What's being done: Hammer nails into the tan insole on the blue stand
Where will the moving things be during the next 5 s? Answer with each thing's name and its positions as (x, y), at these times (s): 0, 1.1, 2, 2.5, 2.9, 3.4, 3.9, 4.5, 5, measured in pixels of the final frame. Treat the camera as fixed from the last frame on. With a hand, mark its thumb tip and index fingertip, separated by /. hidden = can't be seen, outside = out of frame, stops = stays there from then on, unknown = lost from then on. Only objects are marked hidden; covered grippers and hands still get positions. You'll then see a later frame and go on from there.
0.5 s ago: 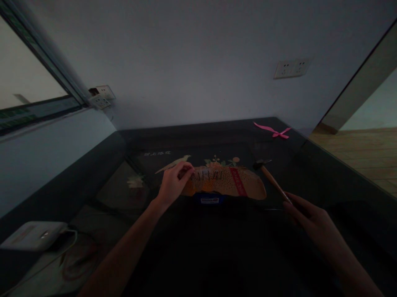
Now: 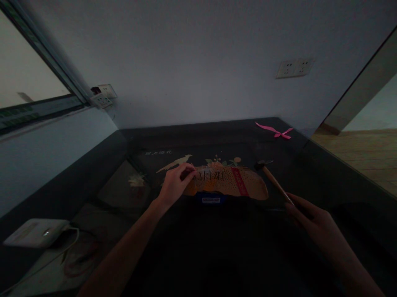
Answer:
wooden-handled hammer: (277, 184) (276, 185) (277, 186) (277, 186) (296, 176) (227, 161) (218, 170) (218, 167) (262, 159)
right hand: (284, 204)/(281, 197) (283, 204)/(281, 197) (284, 204)/(281, 197) (284, 204)/(281, 196) (296, 188)/(289, 188) (243, 183)/(241, 184) (235, 184)/(228, 180) (233, 186)/(227, 185) (261, 180)/(259, 179)

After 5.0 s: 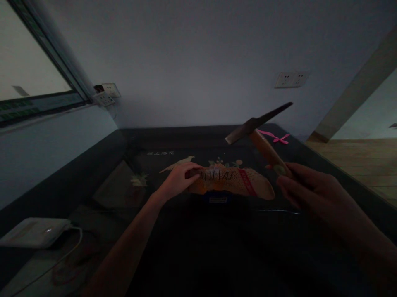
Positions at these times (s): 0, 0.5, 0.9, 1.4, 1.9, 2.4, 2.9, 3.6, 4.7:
wooden-handled hammer: (273, 158) (303, 179) (289, 182) (286, 183) stops
right hand: (274, 177)/(269, 177) (295, 187)/(294, 187) (285, 187)/(286, 193) (280, 189)/(281, 196) (281, 190)/(282, 198) (280, 190)/(280, 199) (280, 190)/(281, 198) (278, 190)/(279, 198) (277, 190)/(278, 197)

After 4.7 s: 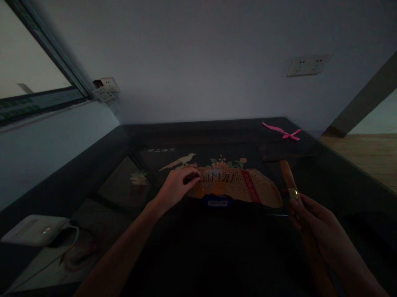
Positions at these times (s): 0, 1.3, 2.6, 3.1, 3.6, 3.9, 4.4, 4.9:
wooden-handled hammer: (293, 191) (232, 171) (230, 172) (227, 177) (227, 176) (229, 176) (228, 172) (227, 178)
right hand: (285, 198)/(286, 204) (248, 190)/(238, 186) (246, 192)/(234, 185) (246, 193)/(234, 188) (248, 193)/(234, 188) (249, 194)/(237, 184) (245, 190)/(234, 188) (246, 192)/(235, 187)

